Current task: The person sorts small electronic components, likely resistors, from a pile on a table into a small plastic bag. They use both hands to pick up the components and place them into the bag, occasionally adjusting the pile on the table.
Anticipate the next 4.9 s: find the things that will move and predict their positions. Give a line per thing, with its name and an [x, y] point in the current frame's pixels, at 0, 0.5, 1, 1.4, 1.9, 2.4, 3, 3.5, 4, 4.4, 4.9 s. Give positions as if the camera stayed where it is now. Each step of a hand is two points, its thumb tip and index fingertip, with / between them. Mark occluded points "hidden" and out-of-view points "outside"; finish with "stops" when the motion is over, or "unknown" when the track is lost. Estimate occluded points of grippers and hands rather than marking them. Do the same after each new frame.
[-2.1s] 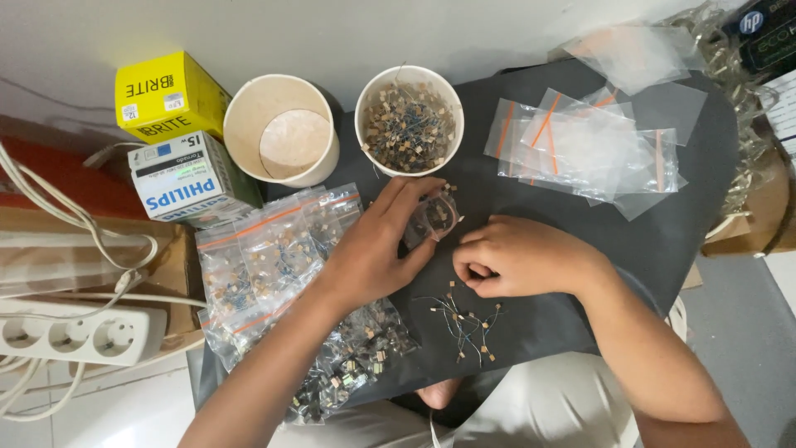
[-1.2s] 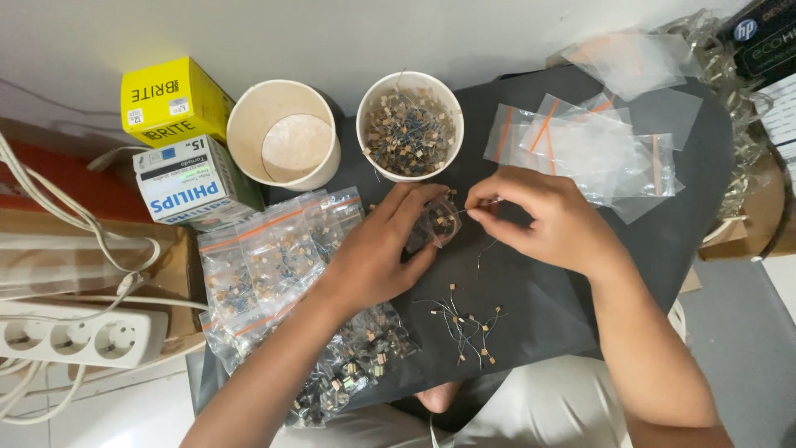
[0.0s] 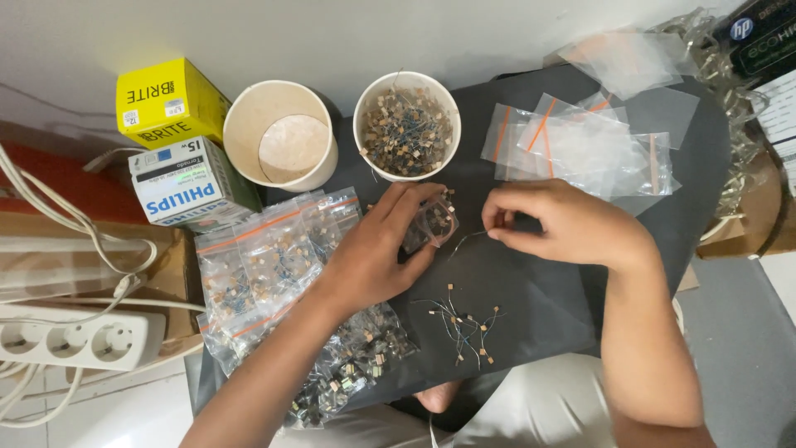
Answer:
small component with thin wire lead: [463, 240] [465, 204] [452, 210] hidden hidden hidden hidden hidden hidden hidden hidden
small component with thin wire lead: hidden hidden hidden hidden [451, 295] [450, 281] [454, 253] [452, 218] hidden hidden hidden
small component with thin wire lead: hidden hidden hidden hidden hidden [455, 302] [457, 282] [457, 281] [457, 281] [453, 281] [476, 209]
right hand: [497, 236]/[494, 229] [495, 201]/[500, 206] [465, 210]/[461, 210] [457, 225]/[449, 219] [460, 293]/[451, 288] [460, 272]/[464, 273] [474, 245]/[466, 240] [467, 219]/[457, 212] [479, 245]/[475, 242] [459, 259]/[462, 252] [498, 213]/[494, 206]

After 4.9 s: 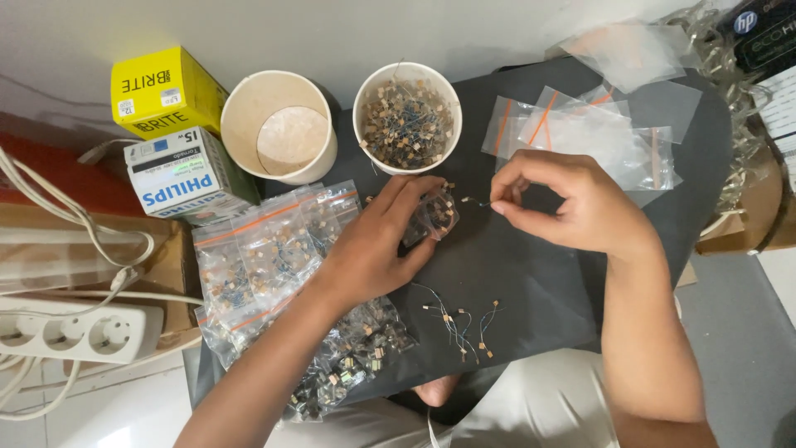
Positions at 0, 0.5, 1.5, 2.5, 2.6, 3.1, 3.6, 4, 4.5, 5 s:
small component with thin wire lead: [476, 203] [462, 213] hidden hidden hidden hidden hidden hidden hidden hidden
small component with thin wire lead: [437, 295] [437, 295] [437, 295] [449, 237] [462, 230] [445, 210] hidden hidden hidden hidden
small component with thin wire lead: [445, 312] [445, 312] [445, 312] [445, 312] [445, 312] [445, 312] [445, 312] [445, 312] [438, 303] [460, 227]
right hand: [498, 207]/[494, 200] [488, 201]/[480, 205] [460, 296]/[449, 294] [478, 227]/[469, 228] [485, 217]/[477, 218] [460, 200]/[458, 206] [472, 260]/[459, 251] [449, 298]/[433, 295] [445, 292]/[451, 287] [487, 210]/[479, 205]

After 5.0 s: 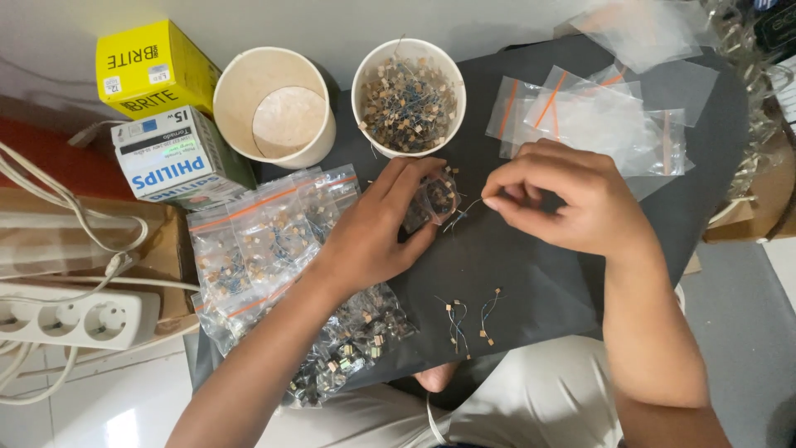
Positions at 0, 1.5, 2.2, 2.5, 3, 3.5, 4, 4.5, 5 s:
small component with thin wire lead: [463, 213] [437, 205] hidden hidden hidden hidden hidden hidden hidden
small component with thin wire lead: [453, 325] [453, 325] [453, 325] [441, 312] [442, 307] [461, 223] [471, 182] [463, 194] [461, 201]
small component with thin wire lead: [463, 332] [463, 332] [463, 332] [463, 332] [437, 282] [469, 190] hidden hidden hidden
right hand: [491, 195]/[483, 190] [456, 218]/[449, 208] [461, 304]/[440, 310] [461, 298]/[461, 298] [471, 292]/[474, 288] [499, 217]/[499, 218] [506, 179]/[503, 182] [497, 205]/[503, 213] [496, 206]/[495, 213]

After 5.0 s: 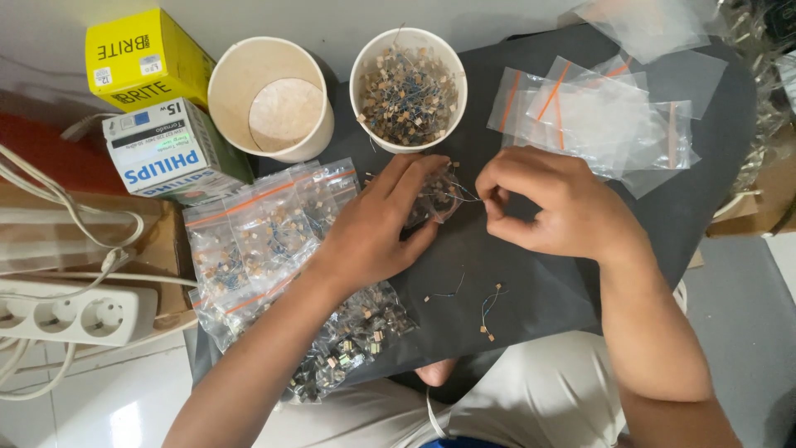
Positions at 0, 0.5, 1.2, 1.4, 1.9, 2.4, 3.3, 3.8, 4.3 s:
small component with thin wire lead: [450, 291] [450, 291] [450, 291] [450, 291] [449, 294] [447, 295] [448, 290] [454, 193] [442, 198]
right hand: [497, 201]/[496, 208] [493, 198]/[492, 205] [473, 279]/[465, 274] [471, 280]/[476, 277] [472, 284]/[475, 280] [466, 295]/[470, 293] [460, 289]/[463, 286] [476, 196]/[467, 187] [457, 202]/[445, 179]

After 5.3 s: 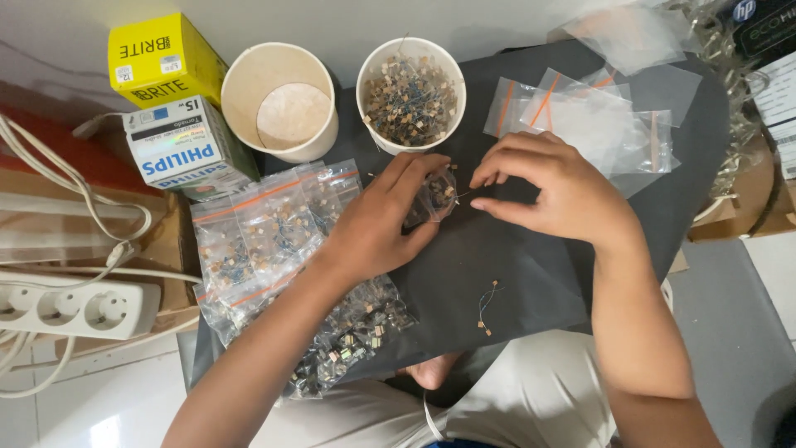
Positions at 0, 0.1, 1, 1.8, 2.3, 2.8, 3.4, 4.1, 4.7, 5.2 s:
small clear zip bag with orange seal: [434, 198] [435, 198] [434, 197] [435, 198] [434, 198] [431, 202] [433, 203] [442, 212] stops
small component with thin wire lead: [489, 299] [489, 299] [489, 299] [476, 285] [476, 230] [444, 192] hidden hidden hidden hidden
small component with thin wire lead: [481, 316] [481, 316] [481, 316] [465, 295] [465, 279] [465, 279] [465, 279] [464, 281] [501, 179] [461, 205]
left hand: [436, 220]/[448, 162] [437, 219]/[448, 162] [434, 221]/[447, 163] [437, 218]/[446, 167] [435, 220]/[446, 163] [440, 218]/[448, 167] [442, 223]/[451, 166] [441, 233]/[461, 180] [439, 233]/[458, 178] [437, 228]/[449, 176]
right hand: [480, 200]/[475, 181] [478, 198]/[472, 181] [498, 187]/[471, 171] [486, 284]/[488, 278] [499, 227]/[486, 219] [452, 187]/[449, 182] [458, 204]/[447, 200] [477, 276]/[477, 271] [509, 198]/[497, 192] [475, 197]/[465, 195]

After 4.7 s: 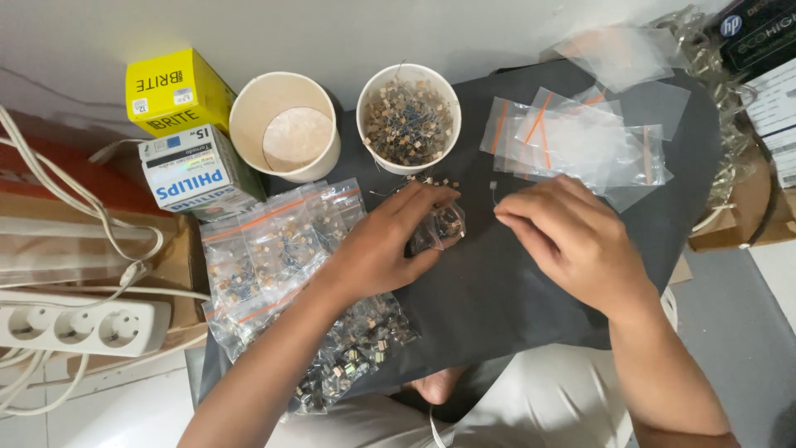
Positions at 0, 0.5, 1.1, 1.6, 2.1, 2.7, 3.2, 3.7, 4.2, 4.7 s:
small clear zip bag with orange seal: [440, 227] [436, 224] [435, 229] [441, 224] [432, 213] [420, 212] [434, 180] [438, 207] [439, 220] [447, 224]
small component with thin wire lead: [495, 197] [457, 221] [446, 223] hidden hidden hidden hidden hidden hidden hidden
left hand: [438, 248]/[455, 195] [436, 244]/[446, 193] [440, 248]/[454, 196] [453, 249]/[463, 194] [425, 213]/[437, 146] [400, 197]/[420, 128] [432, 202]/[429, 171] [442, 206]/[447, 188] [435, 200]/[446, 187] [433, 204]/[437, 200]
right hand: [504, 214]/[492, 209] [471, 214]/[461, 212] [457, 224]/[448, 216] [468, 209]/[464, 183] [450, 222]/[448, 174] [442, 219]/[431, 219] [451, 189]/[445, 193] [467, 186]/[459, 186] [465, 192]/[453, 198] [466, 196]/[460, 206]

